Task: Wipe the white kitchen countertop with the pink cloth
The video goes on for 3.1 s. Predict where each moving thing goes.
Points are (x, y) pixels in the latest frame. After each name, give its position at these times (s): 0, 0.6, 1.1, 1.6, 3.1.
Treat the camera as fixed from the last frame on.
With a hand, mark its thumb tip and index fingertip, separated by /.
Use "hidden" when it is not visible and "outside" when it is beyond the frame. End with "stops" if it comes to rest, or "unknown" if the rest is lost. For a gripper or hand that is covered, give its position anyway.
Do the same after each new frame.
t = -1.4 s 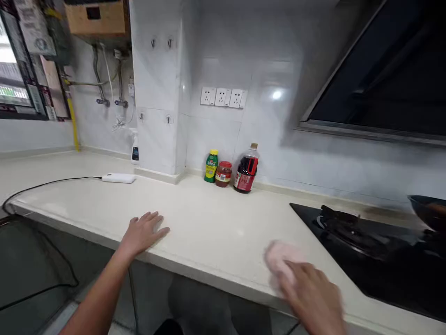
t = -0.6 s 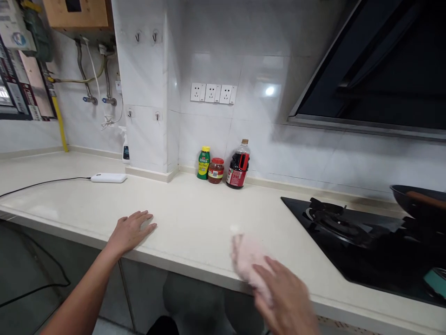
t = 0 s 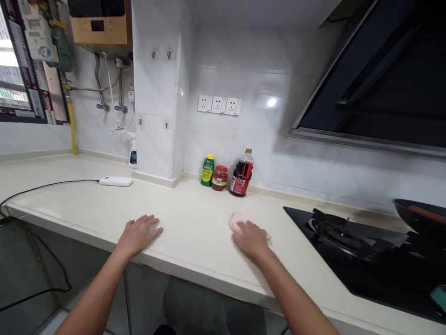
pink cloth: (239, 226) (211, 235) (219, 228) (191, 246) (195, 244)
right hand: (236, 234)/(238, 226) (220, 219)/(216, 223) (204, 249)/(206, 235) (198, 286)/(189, 255) (200, 268)/(197, 248)

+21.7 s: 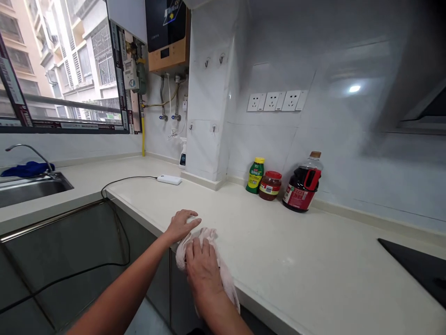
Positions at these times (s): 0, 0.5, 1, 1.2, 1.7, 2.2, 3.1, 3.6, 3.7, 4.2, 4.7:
pink cloth: (205, 256) (218, 268) (236, 284) (246, 293) outside (375, 317) (245, 267) (348, 287) (345, 276) (282, 230) (228, 243)
left hand: (198, 221)/(198, 218) (203, 230)/(200, 224) (205, 231)/(201, 224) (204, 231)/(200, 224) (204, 231)/(201, 223) (203, 231)/(201, 224) (202, 229)/(200, 224) (203, 230)/(201, 224) (203, 231)/(202, 223) (205, 229)/(203, 224) (204, 227)/(202, 219)

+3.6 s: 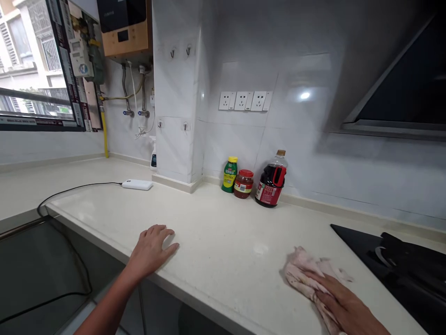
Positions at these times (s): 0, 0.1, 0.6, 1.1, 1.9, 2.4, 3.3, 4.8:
pink cloth: (314, 277) (310, 267) (256, 228) (203, 255) (245, 230) (261, 221) (159, 218) hidden
left hand: (175, 244)/(173, 235) (175, 244)/(174, 235) (178, 243)/(175, 235) (175, 240)/(174, 230) (179, 245)/(177, 235) (179, 247)/(178, 234) (161, 229)/(159, 212) (172, 233)/(169, 233)
right hand: (317, 286)/(304, 272) (305, 261)/(296, 250) (236, 211)/(243, 209) (197, 265)/(190, 246) unknown

